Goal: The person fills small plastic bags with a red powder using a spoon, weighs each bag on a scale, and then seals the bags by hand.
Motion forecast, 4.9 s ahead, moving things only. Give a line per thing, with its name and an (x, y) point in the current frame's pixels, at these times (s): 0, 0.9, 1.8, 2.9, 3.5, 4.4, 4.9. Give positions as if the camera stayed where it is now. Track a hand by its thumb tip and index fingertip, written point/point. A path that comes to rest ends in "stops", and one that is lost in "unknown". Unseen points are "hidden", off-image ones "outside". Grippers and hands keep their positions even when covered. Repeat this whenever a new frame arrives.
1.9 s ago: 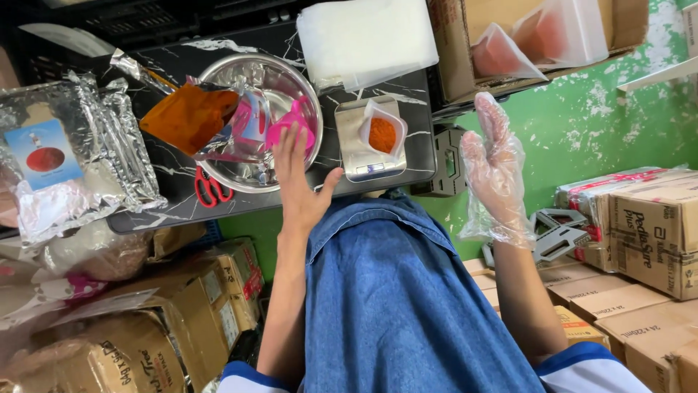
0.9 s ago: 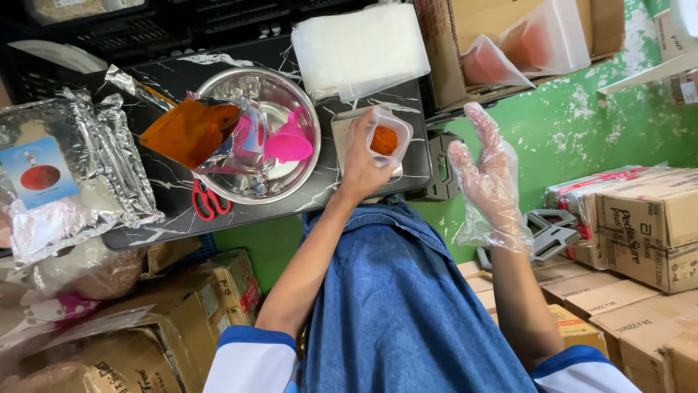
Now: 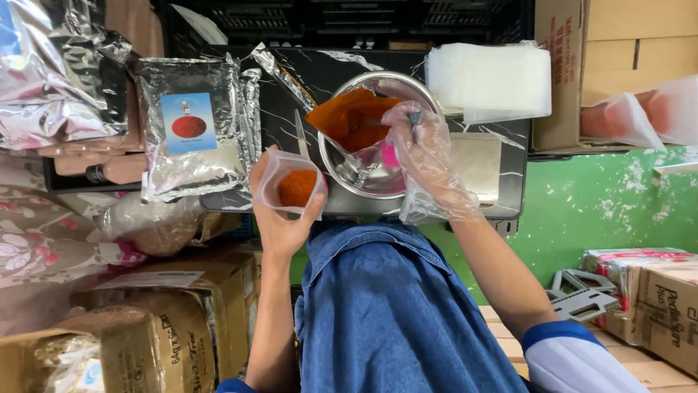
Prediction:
small translucent zip pouch: (291, 184) (298, 142) (328, 145) (350, 171) (536, 177) (524, 172) (524, 172)
long-handled metal spoon: (390, 120) (431, 124) (384, 174) (414, 125) hidden hidden hidden
left hand: (322, 193)/(270, 149) (319, 160)/(274, 111) (351, 160)/(300, 109) (386, 196)/(342, 127) (548, 203)/(533, 127) (494, 183)/(470, 127) (486, 181)/(465, 133)
right hand: (406, 110)/(402, 114) (502, 132)/(493, 141) (412, 201)/(418, 209) (442, 122)/(428, 116) (627, 183)/(617, 130) (613, 184)/(623, 151) (599, 180)/(614, 150)

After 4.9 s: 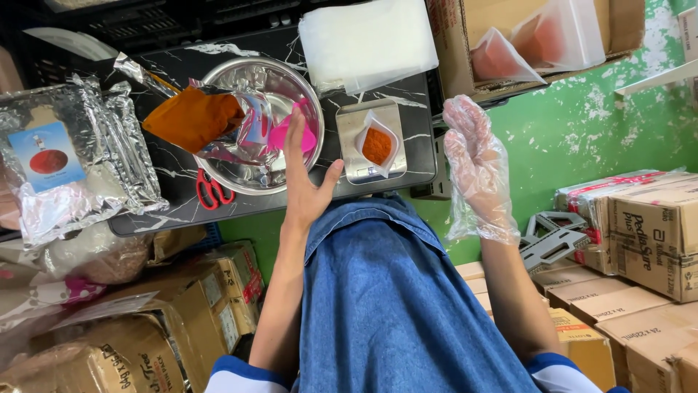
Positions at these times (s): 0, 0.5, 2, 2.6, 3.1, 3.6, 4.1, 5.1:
small translucent zip pouch: (377, 143) (377, 143) (299, 79) (292, 134) (294, 123) (276, 162) (274, 168) (319, 135)
left hand: (344, 160)/(303, 115) (344, 131)/(354, 108) (270, 138)/(270, 136) (221, 112)/(227, 108) (333, 190)/(236, 68) (239, 194)/(313, 52) (234, 194)/(314, 51) (311, 118)/(310, 124)
right hand: (446, 137)/(457, 101) (389, 191)/(403, 178) (286, 130)/(304, 75) (330, 134)/(350, 141) (269, 179)/(305, 187) (321, 145)/(322, 69) (301, 176)/(320, 106) (301, 123)/(317, 101)

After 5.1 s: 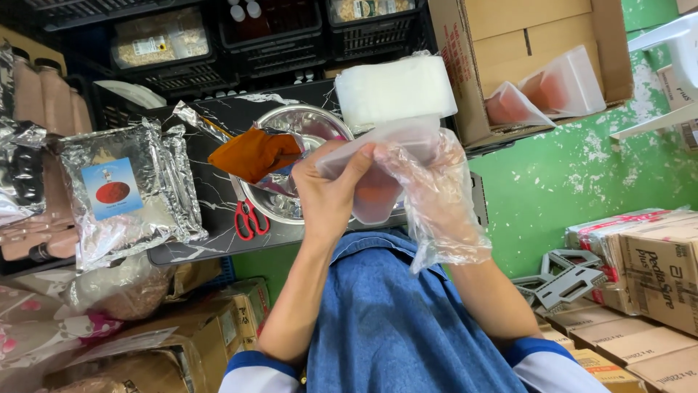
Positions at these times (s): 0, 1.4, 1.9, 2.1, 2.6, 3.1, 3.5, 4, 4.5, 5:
small translucent zip pouch: (380, 164) (571, 6) (510, 58) (505, 63) (515, 53) stops
small translucent zip pouch: hidden (393, 93) (397, 86) (412, 81) (384, 90) (301, 173) (248, 152) (224, 146) (176, 167) (217, 138)
left hand: (376, 149)/(372, 155) (410, 133)/(408, 99) (396, 118)/(396, 119) (395, 104)/(398, 106) (378, 136)/(374, 142) (256, 207)/(244, 207) (189, 210)/(152, 193) (214, 208)/(216, 197) (252, 214)/(231, 227) (235, 210)/(234, 224)
right hand: (367, 153)/(378, 136) outside/(595, 6) (535, 65)/(532, 62) (534, 71)/(535, 70) (429, 131)/(434, 103) (347, 158)/(353, 163) (268, 166)/(279, 170) (315, 177)/(278, 171) (230, 212)/(235, 187) (297, 181)/(293, 181)

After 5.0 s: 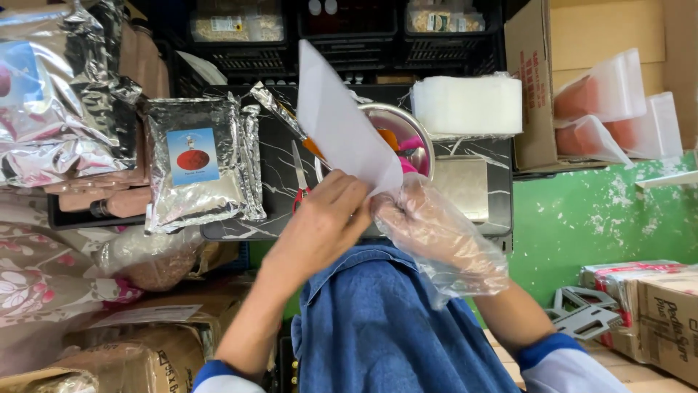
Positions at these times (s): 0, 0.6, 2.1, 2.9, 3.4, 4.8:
small translucent zip pouch: (344, 126) (323, 110) (359, 157) (331, 279) (287, 202) (320, 207)
left hand: (372, 199)/(365, 212) (347, 196)/(354, 197) (299, 159)/(284, 170) (364, 317)/(388, 252) (306, 219)/(280, 156) (304, 193)/(312, 160)
right hand: (400, 179)/(396, 179) (386, 173)/(384, 189) (404, 172)/(392, 188) (396, 200)/(419, 175) (386, 154)/(401, 140) (435, 142)/(423, 161)

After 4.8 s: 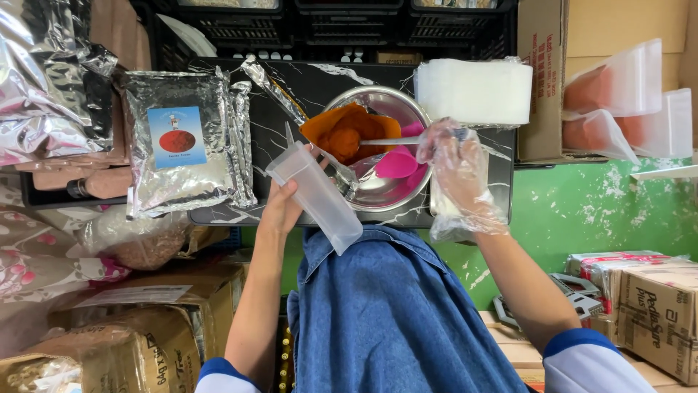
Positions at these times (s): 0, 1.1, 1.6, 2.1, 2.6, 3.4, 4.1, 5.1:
small translucent zip pouch: (314, 196) (283, 152) (325, 138) (306, 150) (308, 150) (294, 172) (280, 157) (314, 149)
long-handled metal spoon: (398, 141) (430, 130) (360, 164) (335, 170) (380, 155) (373, 142) (414, 141) (424, 134)
left hand: (297, 183)/(306, 146) (322, 189)/(293, 118) (359, 182)/(314, 99) (342, 171)/(285, 114) (338, 169)/(290, 115) (322, 191)/(296, 140) (314, 181)/(271, 123) (344, 176)/(307, 112)
right hand: (438, 133)/(424, 153) (502, 124)/(499, 139) (371, 158)/(365, 181) (390, 161)/(388, 165) (495, 163)/(475, 146) (386, 147)/(384, 156) (474, 131)/(458, 149) (500, 118)/(481, 138)

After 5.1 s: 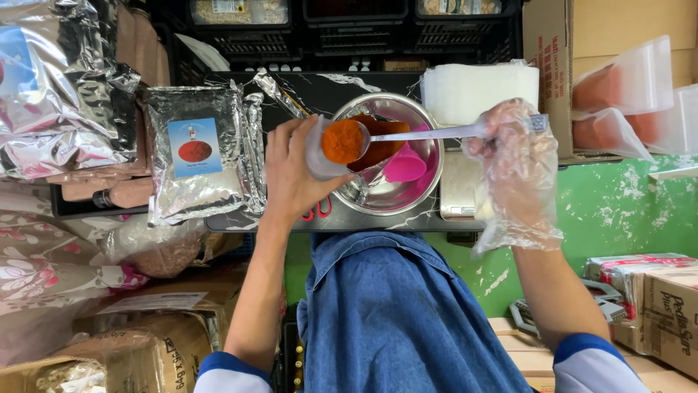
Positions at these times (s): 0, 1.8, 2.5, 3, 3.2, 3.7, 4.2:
small translucent zip pouch: (324, 153) (261, 165) (300, 159) (327, 164) (341, 155) (331, 160) (312, 157)
long-handled metal spoon: (431, 134) (401, 147) (431, 135) (425, 139) (382, 169) (362, 183) (460, 122)
left hand: (354, 179)/(317, 118) (304, 169)/(237, 136) (323, 175)/(289, 135) (354, 188)/(325, 134) (368, 180)/(330, 125) (364, 172)/(311, 128) (344, 167)/(295, 129)
right hand: (506, 116)/(487, 137) (439, 137)/(428, 153) (505, 119)/(487, 134) (497, 110)/(477, 139) (469, 127)/(451, 154) (402, 176)/(396, 168) (613, 144)/(541, 137)

